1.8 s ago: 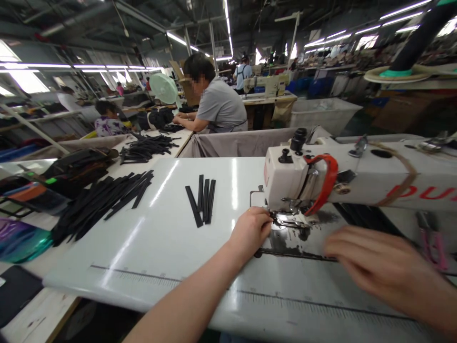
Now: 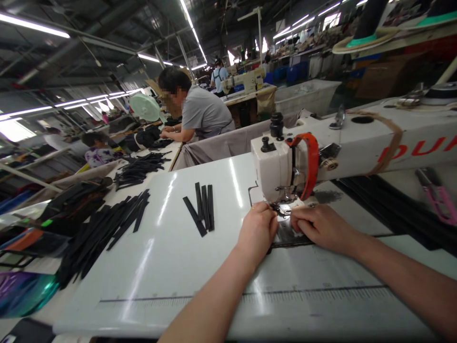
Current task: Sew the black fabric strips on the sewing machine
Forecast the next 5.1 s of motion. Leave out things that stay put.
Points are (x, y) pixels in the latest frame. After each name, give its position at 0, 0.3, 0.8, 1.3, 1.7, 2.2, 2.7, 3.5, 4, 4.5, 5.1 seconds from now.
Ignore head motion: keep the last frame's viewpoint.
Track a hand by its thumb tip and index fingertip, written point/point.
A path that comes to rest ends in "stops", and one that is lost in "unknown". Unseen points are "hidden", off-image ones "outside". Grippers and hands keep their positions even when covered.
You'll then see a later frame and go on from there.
black fabric strip: (276, 211) (279, 211) (279, 212) (278, 210) (276, 211) (231, 206) (210, 209) stops
black fabric strip: hidden hidden hidden hidden hidden hidden (295, 267) (295, 266) (296, 259) (297, 260) (294, 257)
left hand: (277, 216)/(281, 221) (276, 215)/(279, 221) (276, 216)/(280, 221) (275, 215)/(280, 219) (274, 215)/(279, 218) (256, 208)/(258, 208) (284, 222)/(278, 221) (279, 223)/(282, 226) (278, 219)/(282, 229) (279, 220)/(285, 229) (277, 215)/(280, 223)
right hand: (298, 220)/(298, 232) (299, 219)/(298, 232) (298, 219)/(295, 230) (297, 219)/(295, 230) (297, 220)/(296, 231) (300, 220)/(297, 231) (299, 254)/(278, 248) (304, 247)/(280, 240) (306, 242)/(279, 235) (306, 242)/(279, 232) (306, 234)/(278, 227)

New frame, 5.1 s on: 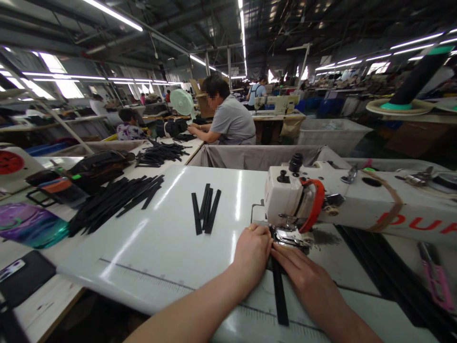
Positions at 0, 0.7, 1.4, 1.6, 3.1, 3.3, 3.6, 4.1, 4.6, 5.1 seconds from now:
black fabric strip: (278, 281) (274, 247) (274, 238) (273, 236) (222, 219) stops
black fabric strip: hidden hidden hidden hidden (295, 297) (293, 298) (277, 284) (278, 283) (278, 282) (278, 278)
left hand: (273, 239)/(274, 247) (272, 239)/(274, 246) (272, 245)/(274, 252) (271, 245)/(274, 251) (296, 258)/(287, 248) (281, 245)/(283, 249) (269, 240)/(273, 241) (272, 240)/(275, 251) stops
right hand: (295, 265)/(271, 250) (289, 267)/(280, 273) (291, 256)/(276, 249) (290, 255)/(275, 248) unknown

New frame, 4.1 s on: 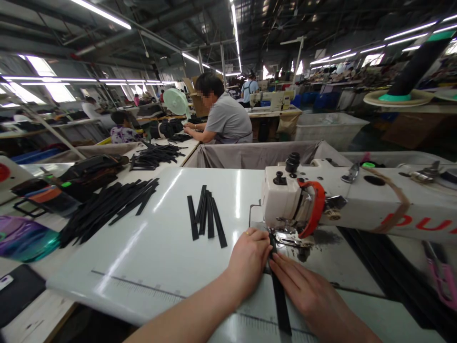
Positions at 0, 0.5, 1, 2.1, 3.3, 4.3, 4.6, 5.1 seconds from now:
black fabric strip: (278, 289) (279, 287) (279, 283) (273, 249) (273, 242) (269, 236) (255, 254) (274, 271)
left hand: (271, 243)/(274, 253) (271, 245)/(272, 255) (272, 243)/(273, 254) (271, 240)/(274, 249) (274, 239)/(275, 250) (265, 227)/(267, 227) (260, 233)/(259, 241) (270, 252)/(277, 245)
right hand: (297, 281)/(270, 263) (294, 279)/(270, 262) (293, 274)/(270, 258) (291, 267)/(275, 264) (292, 261)/(274, 249) (291, 263)/(273, 254) (284, 266)/(270, 255) (282, 275)/(277, 267)

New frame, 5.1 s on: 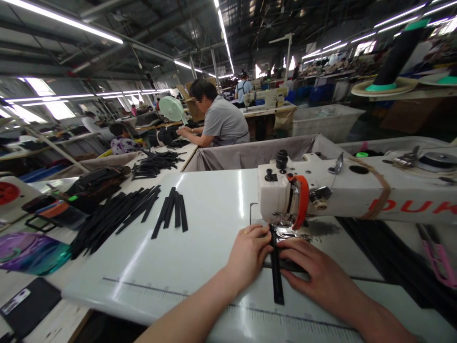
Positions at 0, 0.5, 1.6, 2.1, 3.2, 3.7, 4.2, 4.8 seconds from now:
black fabric strip: (276, 265) (279, 268) (276, 240) (275, 235) (250, 207) (216, 206) stops
left hand: (272, 248)/(278, 241) (273, 248)/(277, 241) (273, 242)/(278, 245) (273, 242)/(279, 239) (256, 227)/(256, 221) (290, 254)/(284, 261) (279, 246)/(284, 245) (272, 238)/(276, 245)
right hand: (285, 268)/(279, 261) (288, 270)/(281, 262) (287, 257)/(277, 249) (284, 252)/(274, 240) (312, 237)/(304, 230) unknown

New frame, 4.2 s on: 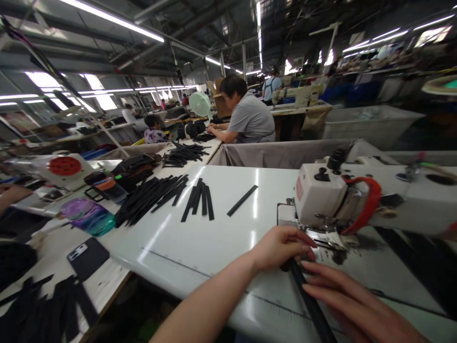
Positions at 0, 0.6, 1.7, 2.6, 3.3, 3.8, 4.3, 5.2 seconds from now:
black fabric strip: (242, 200) (242, 200) (242, 200) (242, 200) (242, 200) (242, 200) (212, 194) (208, 198)
black fabric strip: (308, 297) (311, 294) (312, 281) (303, 244) (303, 239) (304, 240) (302, 236) (304, 266)
left hand: (313, 250)/(319, 250) (302, 241)/(305, 249) (301, 237)/(304, 250) (301, 239)/(305, 250) (303, 239)/(305, 251) (304, 241)/(304, 251) (217, 202)/(225, 196) (300, 253)/(303, 245)
right hand: (336, 308)/(304, 288) (331, 281)/(302, 261) (326, 267)/(301, 251) (324, 261)/(305, 251) (322, 261)/(304, 248) (323, 262)/(304, 249) (323, 261)/(304, 247) (314, 279)/(299, 261)

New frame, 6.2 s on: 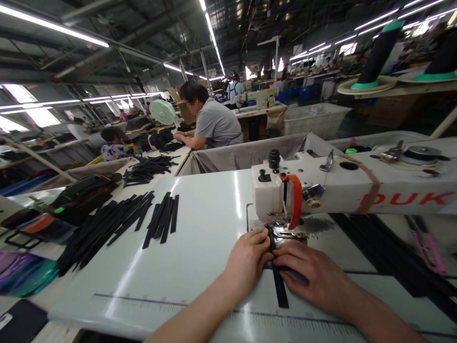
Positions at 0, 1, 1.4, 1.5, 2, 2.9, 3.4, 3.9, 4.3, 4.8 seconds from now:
black fabric strip: (277, 270) (271, 235) (271, 233) (271, 233) (271, 231) (260, 212) (258, 210) (258, 209) (260, 211) (244, 232)
left hand: (273, 252)/(276, 246) (270, 244)/(275, 241) (270, 244)/(274, 237) (270, 244)/(274, 236) (270, 242)/(275, 238) (264, 238)/(272, 236) (261, 236)/(271, 234) (261, 235)/(271, 236) (261, 236)/(272, 237) (255, 236)/(252, 233)
right hand: (284, 267)/(271, 263) (281, 252)/(271, 240) (281, 251)/(271, 238) (281, 251)/(271, 239) (282, 251)/(271, 239) (281, 250)/(271, 241) (281, 249)/(271, 242) (281, 249)/(270, 241) (284, 249)/(272, 241) (283, 253)/(271, 250)

